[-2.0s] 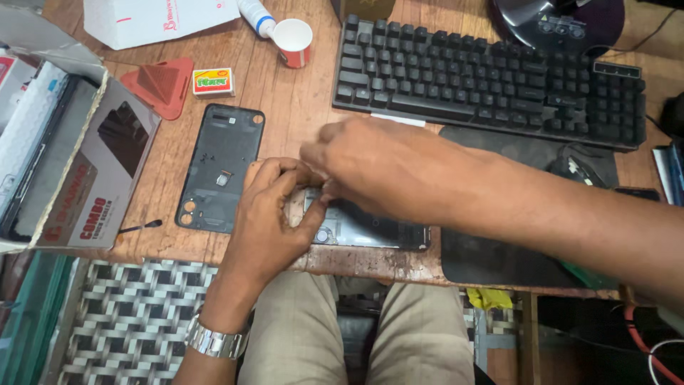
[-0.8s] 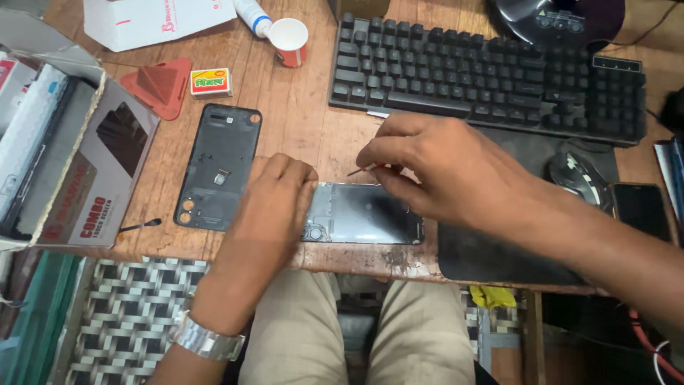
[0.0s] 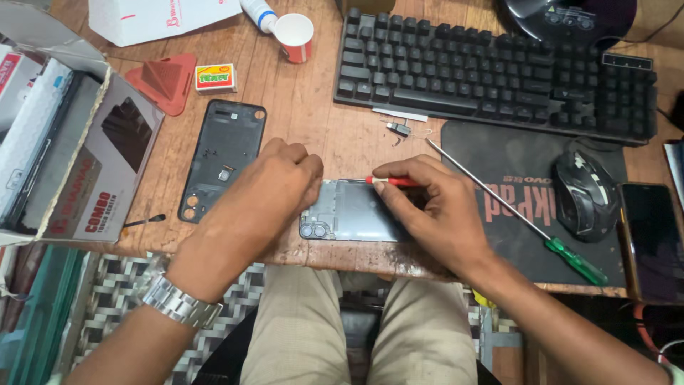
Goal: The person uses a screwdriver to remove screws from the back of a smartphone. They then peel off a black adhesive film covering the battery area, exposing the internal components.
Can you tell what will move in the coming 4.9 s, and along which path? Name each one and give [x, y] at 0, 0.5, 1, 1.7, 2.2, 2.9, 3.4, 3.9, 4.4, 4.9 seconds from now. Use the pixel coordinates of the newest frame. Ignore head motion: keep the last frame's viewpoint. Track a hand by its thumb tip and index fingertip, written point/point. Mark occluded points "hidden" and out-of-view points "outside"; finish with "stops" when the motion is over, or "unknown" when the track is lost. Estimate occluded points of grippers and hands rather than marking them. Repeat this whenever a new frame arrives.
small red-handled screwdriver: [385, 181] [388, 184] [387, 182] [388, 182] [387, 183] [382, 181] [387, 175] [380, 197] [373, 193] [342, 198]
left hand: [316, 186]/[312, 180] [302, 183]/[309, 171] [320, 187]/[309, 175] [313, 187]/[312, 179] [307, 188]/[300, 175] [235, 153]/[218, 157] [234, 139]/[231, 128] [331, 249]/[314, 180] [338, 249]/[313, 166] [335, 247]/[311, 164]
right hand: [383, 191]/[379, 173] [385, 194]/[381, 179] [385, 190]/[383, 176] [386, 192]/[385, 175] [385, 192]/[384, 175] [381, 190]/[380, 174] [386, 183]/[392, 168] [376, 212]/[377, 196] [375, 209]/[370, 188] [342, 195]/[381, 180]

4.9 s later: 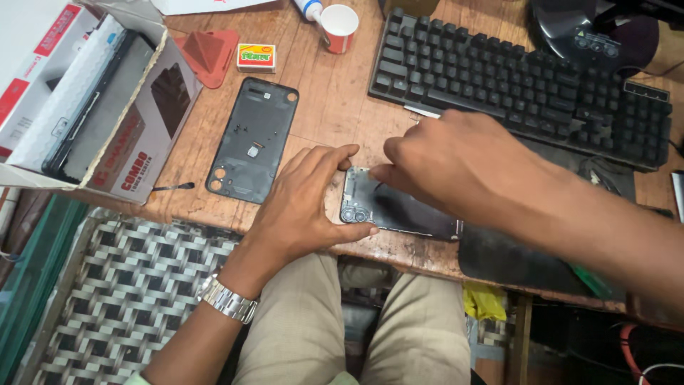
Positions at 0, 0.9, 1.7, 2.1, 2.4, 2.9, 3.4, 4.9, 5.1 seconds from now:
small red-handled screwdriver: [381, 183] [381, 183] [376, 188] [379, 183] [379, 182] [379, 181] [396, 169] [399, 184] [399, 184]
left hand: [367, 229]/[356, 146] [366, 231]/[363, 197] [366, 228]/[360, 195] stops
right hand: [382, 179]/[420, 170] [388, 186]/[386, 175] [388, 190]/[368, 182] [393, 181]/[409, 177] [391, 182]/[404, 172] [400, 179]/[427, 172] [389, 189]/[408, 166] [403, 198]/[393, 182] [402, 197]/[391, 180]

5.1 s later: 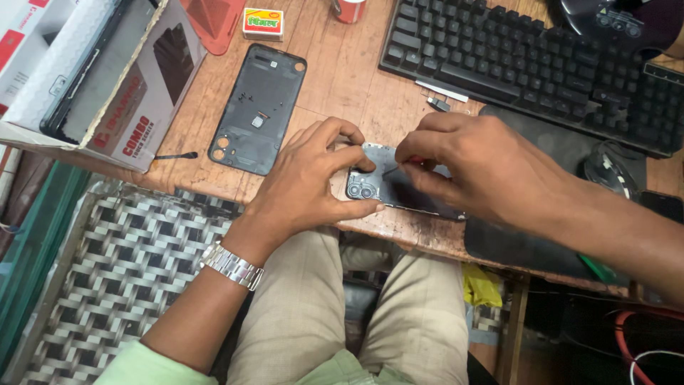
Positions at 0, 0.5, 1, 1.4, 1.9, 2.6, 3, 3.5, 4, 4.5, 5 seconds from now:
small red-handled screwdriver: [411, 161] [387, 170] [386, 169] [387, 170] [388, 171] hidden hidden hidden [388, 173] [387, 172] [397, 170]
left hand: [372, 206]/[366, 171] [372, 206]/[369, 117] [371, 205]/[374, 146] [370, 207]/[373, 156] [373, 204]/[369, 134] [371, 208]/[368, 165] [372, 207]/[369, 167] [372, 208]/[369, 162] [372, 208]/[370, 123] stops
right hand: [415, 175]/[403, 157] [396, 170]/[371, 155] [411, 170]/[437, 168] [396, 183]/[367, 169] [401, 178]/[386, 160] [407, 172]/[430, 160] [395, 185]/[367, 154] [399, 187]/[373, 157] [395, 192]/[374, 160] [390, 193]/[368, 157] [390, 185]/[375, 141]

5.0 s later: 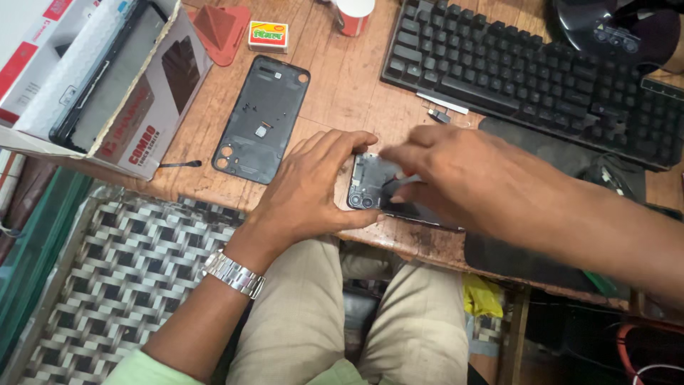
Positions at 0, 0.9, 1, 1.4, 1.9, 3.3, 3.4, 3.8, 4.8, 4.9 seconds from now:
small red-handled screwdriver: [398, 179] [402, 169] [398, 163] [409, 156] [394, 168] [402, 161] [402, 157] [395, 138] [371, 148] [370, 145]
left hand: [372, 215]/[369, 139] [375, 216]/[381, 150] [373, 216]/[383, 154] [377, 216]/[387, 166] [373, 217]/[376, 136] [374, 216]/[361, 112] [374, 216]/[361, 110] [376, 216]/[358, 104] stops
right hand: [391, 193]/[377, 151] [411, 180]/[397, 161] [418, 173]/[401, 152] [410, 170]/[398, 153] [407, 175]/[394, 159] [401, 184]/[395, 151] [404, 171]/[401, 153] [405, 149]/[392, 133] [377, 150]/[384, 136] [371, 152]/[358, 141]

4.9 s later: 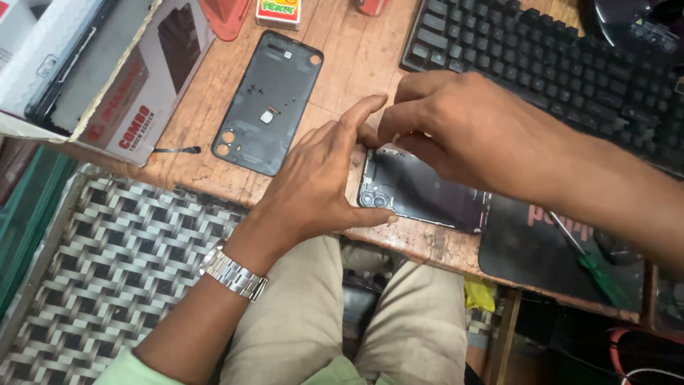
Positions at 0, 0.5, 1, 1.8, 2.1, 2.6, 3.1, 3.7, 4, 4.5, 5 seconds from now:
small red-handled screwdriver: [391, 142] [378, 144] [397, 131] [409, 148] [405, 144] [393, 147] hidden hidden hidden hidden hidden
right hand: [393, 151]/[378, 137] [401, 143]/[433, 136] [380, 151]/[385, 115] [407, 163]/[408, 143] [404, 158]/[421, 144] [391, 168]/[395, 145] [395, 161]/[361, 158] [415, 162]/[366, 129] [395, 170]/[368, 132] [427, 175]/[387, 142] [410, 158]/[376, 132]

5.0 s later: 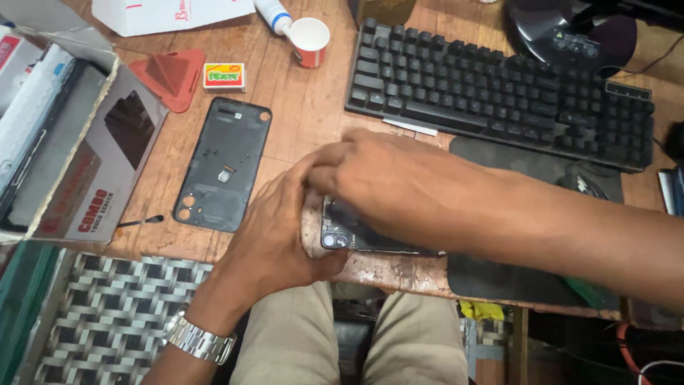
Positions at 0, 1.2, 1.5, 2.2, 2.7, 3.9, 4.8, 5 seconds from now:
small red-handled screwdriver: hidden hidden hidden [336, 188] [348, 201] hidden hidden hidden
right hand: [341, 200]/[307, 181] [345, 198]/[371, 194] [338, 207]/[353, 195] [350, 198]/[320, 179] [355, 216]/[345, 197] [349, 201]/[380, 197] [346, 222]/[340, 201] [346, 209]/[378, 199]

